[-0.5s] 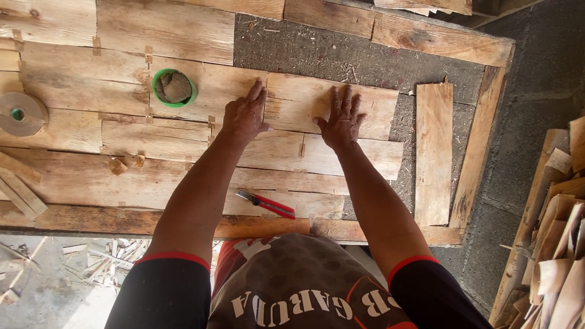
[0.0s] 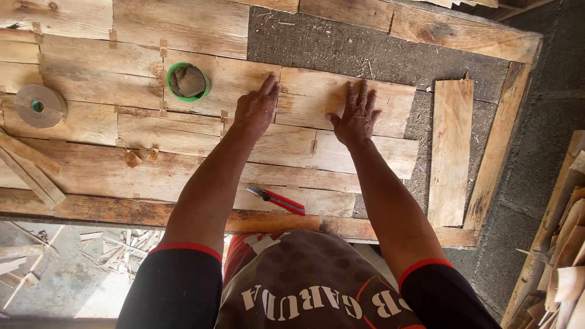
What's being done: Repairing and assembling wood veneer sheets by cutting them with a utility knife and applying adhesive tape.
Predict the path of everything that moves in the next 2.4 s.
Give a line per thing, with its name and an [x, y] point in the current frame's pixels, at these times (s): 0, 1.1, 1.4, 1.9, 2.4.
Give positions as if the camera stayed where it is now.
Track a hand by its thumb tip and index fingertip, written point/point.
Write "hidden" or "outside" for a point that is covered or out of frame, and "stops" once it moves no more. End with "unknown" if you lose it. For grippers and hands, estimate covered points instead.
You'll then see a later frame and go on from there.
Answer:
left hand: [266, 101]/[279, 79] [269, 103]/[275, 78] [267, 106]/[275, 81] [269, 104]/[270, 79] [275, 107]/[262, 86]
right hand: [326, 116]/[350, 82] [328, 118]/[353, 83] [328, 118]/[353, 84] [330, 121]/[354, 85] [299, 176]/[302, 165]

